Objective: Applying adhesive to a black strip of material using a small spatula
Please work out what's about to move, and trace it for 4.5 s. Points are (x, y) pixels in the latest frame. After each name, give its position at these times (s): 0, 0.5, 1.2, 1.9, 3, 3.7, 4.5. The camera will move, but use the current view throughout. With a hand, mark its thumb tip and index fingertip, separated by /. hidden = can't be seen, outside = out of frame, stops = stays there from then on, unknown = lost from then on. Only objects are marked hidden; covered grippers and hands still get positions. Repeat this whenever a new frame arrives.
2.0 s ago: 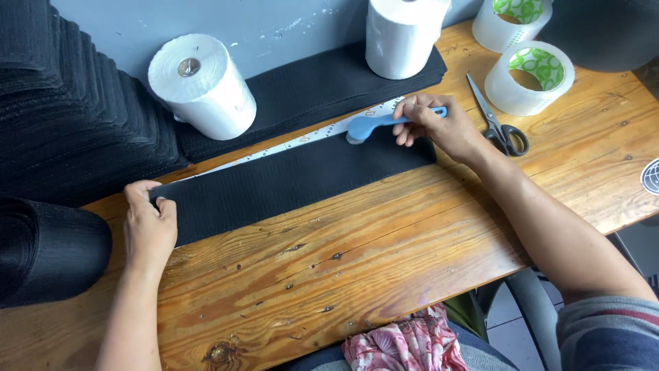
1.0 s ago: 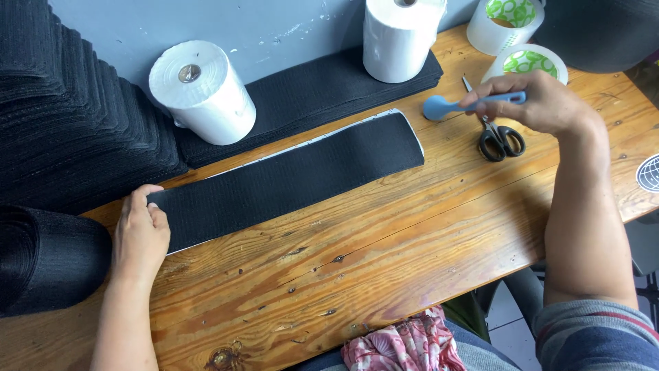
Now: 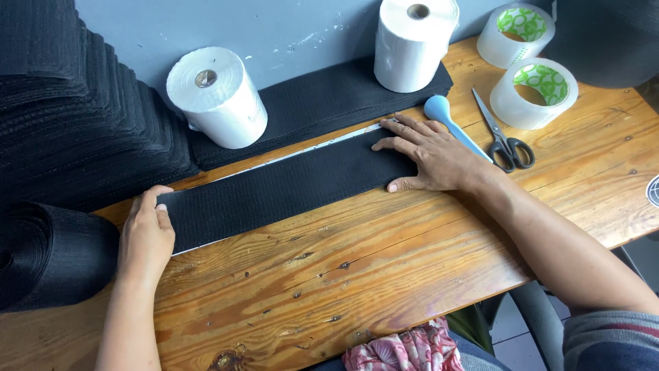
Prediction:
black strip with white backing: (295, 184) (296, 185) (293, 187) (293, 188) (293, 191) (297, 194) (294, 199)
left hand: (160, 210)/(168, 190) (160, 210)/(168, 191) (158, 209)/(165, 189) (157, 208)/(159, 202) (254, 217)/(252, 200) (327, 219)/(310, 181) (328, 225)/(320, 180)
right hand: (388, 191)/(375, 149) (391, 190)/(374, 144) (394, 191)/(376, 141) (396, 188)/(378, 150) (396, 192)/(383, 158) (396, 193)/(382, 158) (392, 205)/(378, 166)

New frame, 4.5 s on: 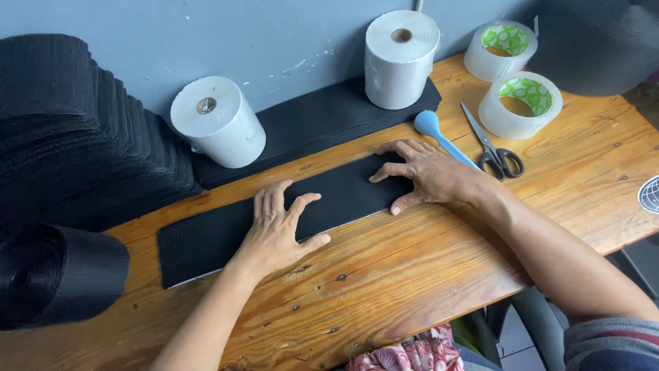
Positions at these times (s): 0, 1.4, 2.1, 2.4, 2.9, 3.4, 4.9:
small light blue plastic brush: (446, 142) (446, 142) (446, 142) (446, 142) (441, 130) (373, 163) (366, 177)
left hand: (325, 239)/(316, 195) (323, 234)/(319, 193) (332, 234)/(330, 196) (331, 235)/(336, 200) (331, 235)/(336, 201) (332, 234)/(336, 200) (330, 234)/(317, 190)
right hand: (387, 217)/(372, 180) (389, 182)/(389, 144) (384, 190)/(382, 158) (402, 170)/(399, 146) (448, 135)/(448, 123) (382, 160)/(379, 156) (373, 177)/(373, 166)

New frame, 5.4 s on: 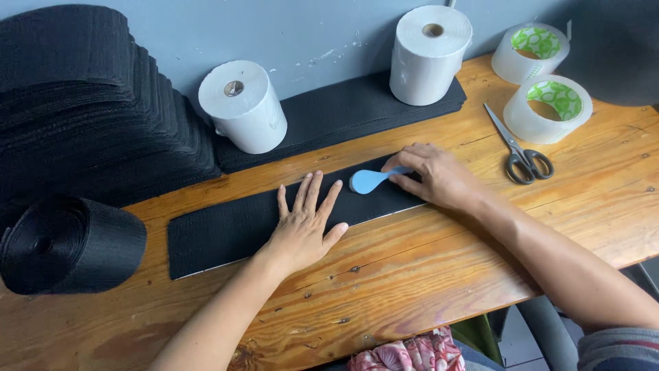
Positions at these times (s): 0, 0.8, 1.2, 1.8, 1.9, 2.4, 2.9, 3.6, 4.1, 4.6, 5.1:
small light blue plastic brush: (389, 173) (417, 166) (426, 153) (421, 169) (449, 144) (479, 122) (463, 123) (475, 114) (429, 156) (429, 148) (457, 152)
right hand: (388, 178)/(386, 169) (396, 174)/(399, 163) (406, 165)/(406, 154) (402, 175)/(405, 170) (440, 145)/(447, 140) (465, 116)/(484, 122) (445, 123)/(460, 125) (450, 122)/(460, 118) (394, 172)/(400, 163) (400, 161)/(405, 153) (423, 174)/(429, 166)

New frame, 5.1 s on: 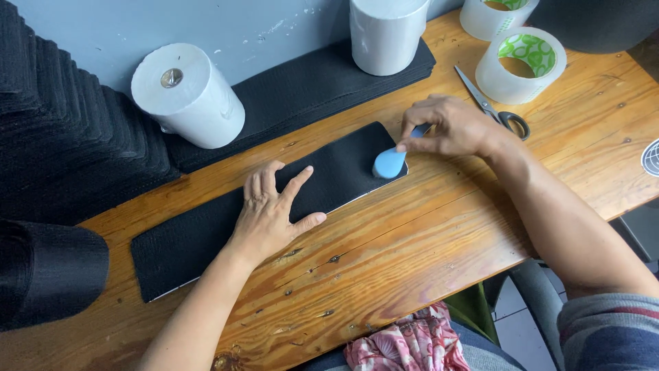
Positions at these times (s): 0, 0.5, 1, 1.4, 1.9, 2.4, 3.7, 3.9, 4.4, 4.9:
small light blue plastic brush: (406, 145) (402, 117) (366, 109) (401, 102) (402, 109) (410, 102) (415, 108) (376, 129) (405, 104) (405, 104)
right hand: (396, 150)/(402, 142) (400, 119)/(398, 109) (391, 111)/(380, 111) (413, 119)/(398, 107) (403, 103)/(397, 112) (411, 93)/(405, 107) (419, 97)/(412, 111) (378, 123)/(372, 136) (408, 92)/(400, 108) (408, 92)/(401, 108)

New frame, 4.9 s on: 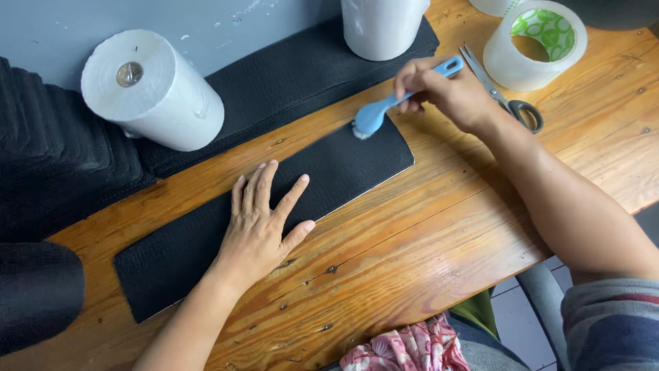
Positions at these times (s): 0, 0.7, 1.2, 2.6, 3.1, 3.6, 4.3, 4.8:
small light blue plastic brush: (405, 96) (369, 128) (411, 115) (410, 90) (375, 121) (400, 98) (380, 110) (389, 105)
black strip with white backing: (266, 209) (294, 196) (295, 196) (293, 195) (298, 196) (323, 189) (323, 180) (322, 182)
left hand: (312, 225)/(305, 176) (337, 213)/(329, 166) (341, 212)/(310, 156) (340, 214)/(311, 152) (341, 212)/(303, 148) (362, 201)/(333, 140) (307, 229)/(293, 176) (306, 228)/(293, 176)
right hand: (409, 82)/(400, 100) (365, 122)/(356, 134) (412, 108)/(407, 126) (409, 77)/(397, 89) (372, 111)/(366, 128) (404, 84)/(393, 101) (375, 100)/(367, 112) (391, 92)/(384, 110)

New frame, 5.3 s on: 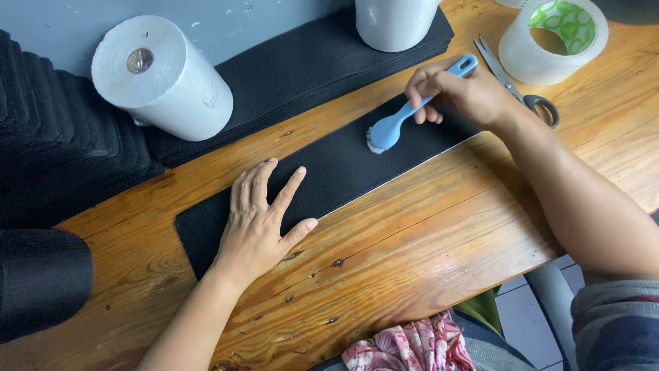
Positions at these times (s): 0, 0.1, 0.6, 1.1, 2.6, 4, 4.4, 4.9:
small light blue plastic brush: (420, 102) (397, 130) (380, 154) (366, 145) (347, 143) (376, 168) (374, 142) (378, 125)
black strip with white backing: (331, 175) (330, 176) (329, 176) (329, 176) (329, 176) (328, 175) (328, 175) (355, 161)
left hand: (315, 220)/(303, 168) (315, 220)/(302, 169) (315, 219)/(302, 168) (315, 220)/(302, 168) (314, 221)/(301, 169) (310, 221)/(300, 170) (310, 221)/(301, 169) (340, 209)/(327, 158)
right hand: (425, 90)/(415, 107) (398, 124)/(390, 140) (379, 150)/(375, 168) (364, 140)/(355, 156) (348, 137)/(334, 152) (374, 161)/(373, 183) (367, 139)/(362, 156) (373, 118)/(367, 136)

